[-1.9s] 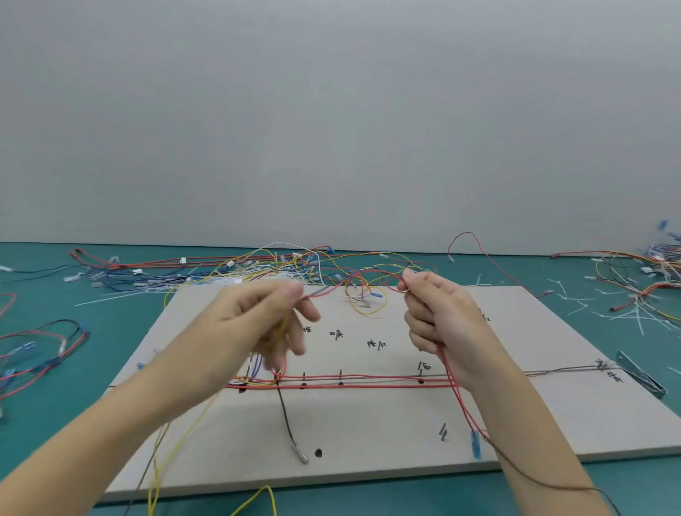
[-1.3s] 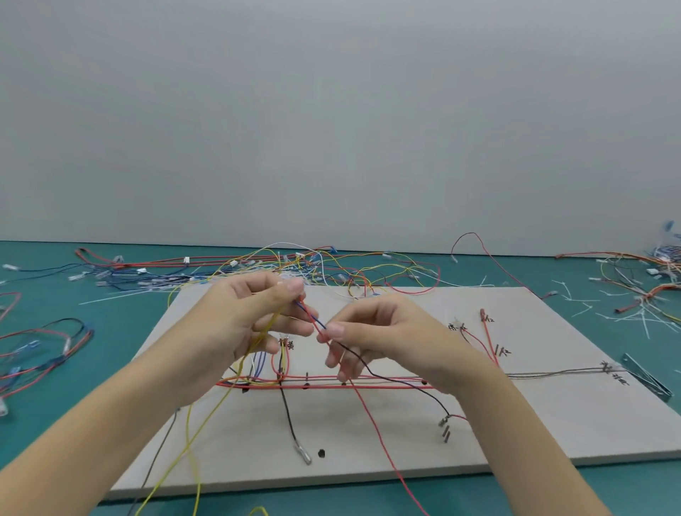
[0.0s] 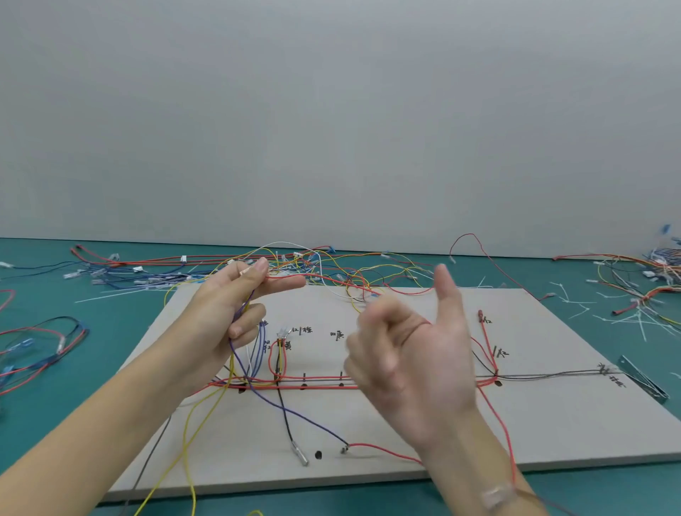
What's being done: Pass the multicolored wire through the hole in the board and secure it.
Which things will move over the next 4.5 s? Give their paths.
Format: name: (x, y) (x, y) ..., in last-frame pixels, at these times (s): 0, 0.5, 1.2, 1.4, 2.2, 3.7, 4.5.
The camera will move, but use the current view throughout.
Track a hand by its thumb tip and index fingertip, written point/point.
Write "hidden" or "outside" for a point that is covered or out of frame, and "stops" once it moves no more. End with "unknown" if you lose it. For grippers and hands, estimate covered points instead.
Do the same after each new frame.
multicolored wire harness: (271, 319) (298, 309) (293, 334) (293, 341) (290, 360) (302, 374) (322, 376)
left hand: (265, 256)/(258, 279) (278, 264)/(297, 297) (186, 326)/(178, 344) (161, 341)/(155, 358) (141, 360)/(131, 370) (144, 379)/(134, 359) (273, 378)/(281, 381)
right hand: (426, 263)/(361, 317) (379, 280)/(400, 233) (387, 337)/(392, 357) (376, 336)/(389, 357) (349, 349)/(355, 365) (399, 365)/(389, 355) (402, 364)/(393, 360)

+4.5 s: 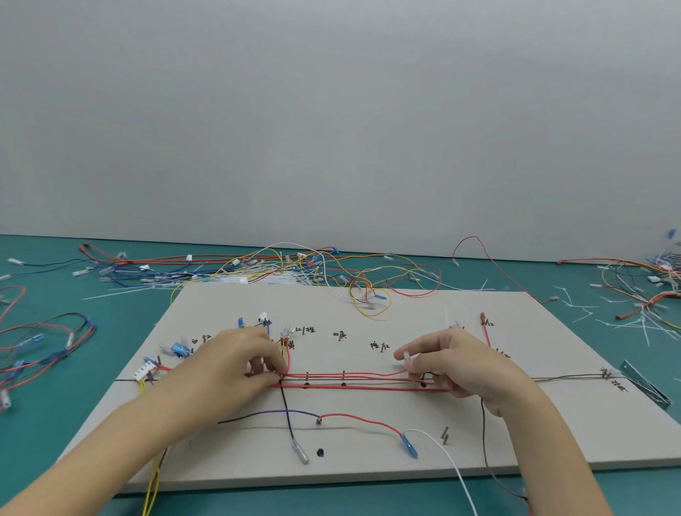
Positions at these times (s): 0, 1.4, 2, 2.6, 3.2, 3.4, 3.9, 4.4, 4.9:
multicolored wire harness: (325, 376) (346, 375) (350, 377) (350, 377) (308, 373) (309, 376) (349, 374) (356, 373) (357, 371)
left hand: (276, 377)/(284, 379) (336, 368)/(350, 368) (340, 372)/(353, 373) (329, 376)/(349, 373) (301, 351)/(311, 358) (314, 359)/(324, 360) (348, 376)/(350, 377) (351, 370)/(343, 376) (356, 370)/(350, 367)
right hand: (404, 364)/(395, 361) (414, 343)/(416, 348) (396, 342)/(398, 341) (341, 322)/(342, 320) (314, 368)/(304, 345) (322, 377)/(314, 354) (383, 377)/(363, 381) (404, 368)/(400, 360) (385, 325)/(378, 319)

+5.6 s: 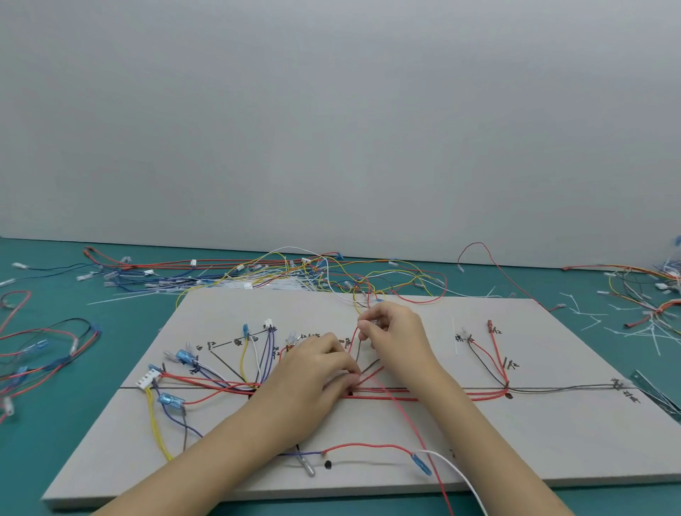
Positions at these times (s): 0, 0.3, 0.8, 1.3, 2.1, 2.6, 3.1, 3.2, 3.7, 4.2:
multicolored wire harness: (360, 378) (351, 380) (348, 383) (345, 382) (351, 381) (350, 379) (324, 364) (324, 364) (332, 403) (342, 382)
left hand: (359, 371)/(362, 371) (323, 328)/(327, 340) (265, 267)/(280, 308) (255, 265)/(277, 307) unknown
right hand: (363, 324)/(358, 327) (362, 323)/(357, 327) (324, 318)/(322, 323) (311, 334)/(318, 327) (311, 330)/(308, 323) (317, 321)/(305, 309) (324, 370)/(329, 375) (327, 373)/(331, 375) (351, 382)/(341, 389) (346, 391)/(347, 391)

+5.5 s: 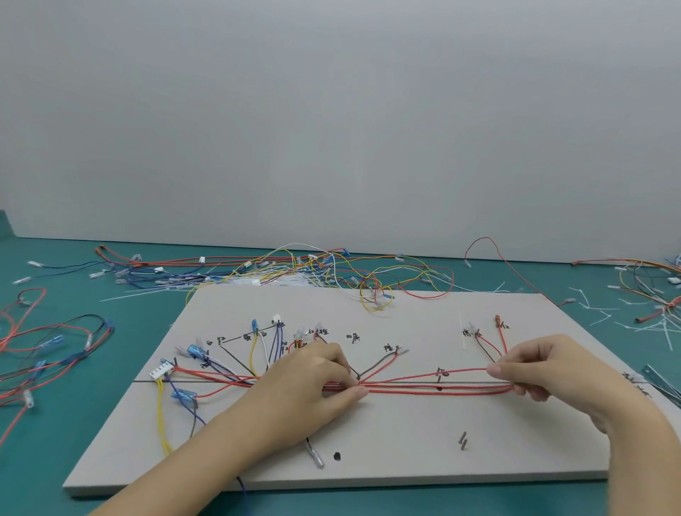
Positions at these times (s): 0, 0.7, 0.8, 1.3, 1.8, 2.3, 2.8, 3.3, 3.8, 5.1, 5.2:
right hand: (485, 374)/(497, 384) (548, 314)/(532, 321) (551, 315)/(540, 331) (532, 373)/(534, 386) (517, 357)/(522, 360) (514, 349)/(513, 349) (505, 351)/(508, 351) (507, 348)/(511, 350) (507, 349)/(511, 355) (508, 342)/(513, 356) (507, 342)/(514, 356)

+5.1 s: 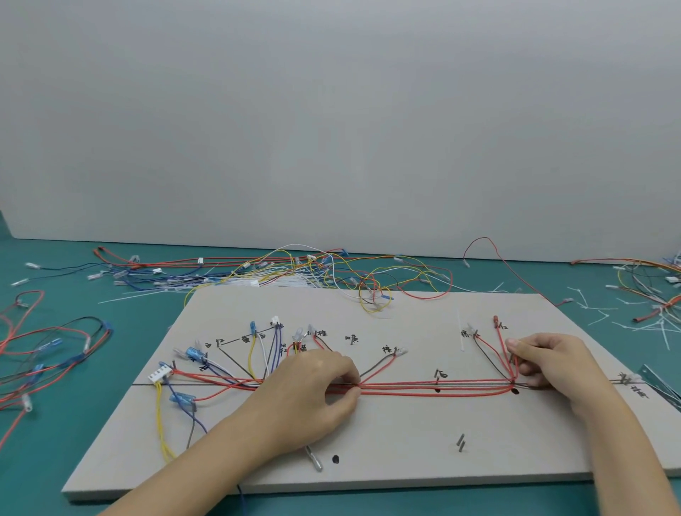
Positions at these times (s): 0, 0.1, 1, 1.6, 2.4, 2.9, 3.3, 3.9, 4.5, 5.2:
left hand: (360, 385)/(360, 386) (359, 387)/(361, 386) (359, 387)/(361, 389) (358, 386)/(358, 391) (360, 384)/(358, 390) (357, 380)/(356, 390) (357, 380)/(355, 388) (220, 345)/(234, 347) (176, 396)/(183, 380) (201, 385)/(198, 380)
right hand: (506, 343)/(511, 356) (505, 343)/(512, 357) (506, 349)/(514, 356) (518, 341)/(514, 353) (518, 354)/(506, 341) (522, 360)/(505, 342) (522, 364)/(507, 350) (517, 362)/(498, 349) (520, 363)/(499, 352) (513, 346)/(502, 345)

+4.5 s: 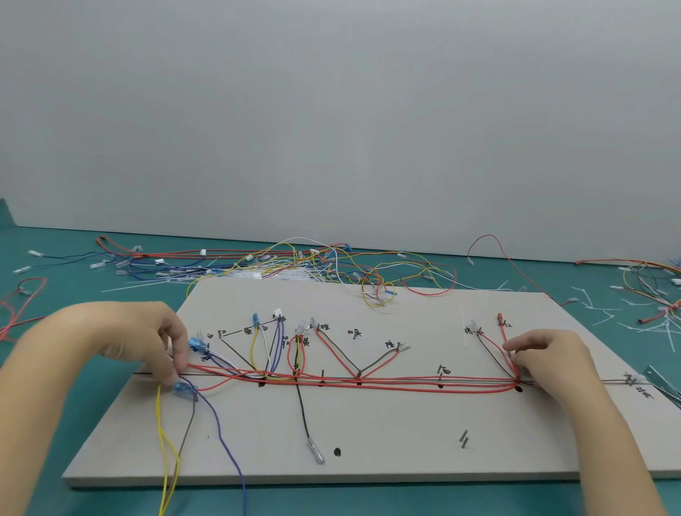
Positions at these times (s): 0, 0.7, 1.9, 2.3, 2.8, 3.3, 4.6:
multicolored wire harness: (359, 377) (359, 376) (359, 376) (358, 377) (333, 366) (354, 372) (355, 374)
left hand: (178, 386)/(184, 370) (203, 375)/(199, 370) (201, 403)/(200, 393) (293, 367)/(278, 378) (324, 310)/(300, 340) (255, 345)/(262, 353) (275, 371)/(271, 371)
right hand: (524, 361)/(503, 349) (517, 344)/(506, 343) (508, 339)/(497, 340) (486, 307)/(473, 298) (338, 349)/(324, 353) (401, 330)/(393, 342) (387, 311)/(387, 329)

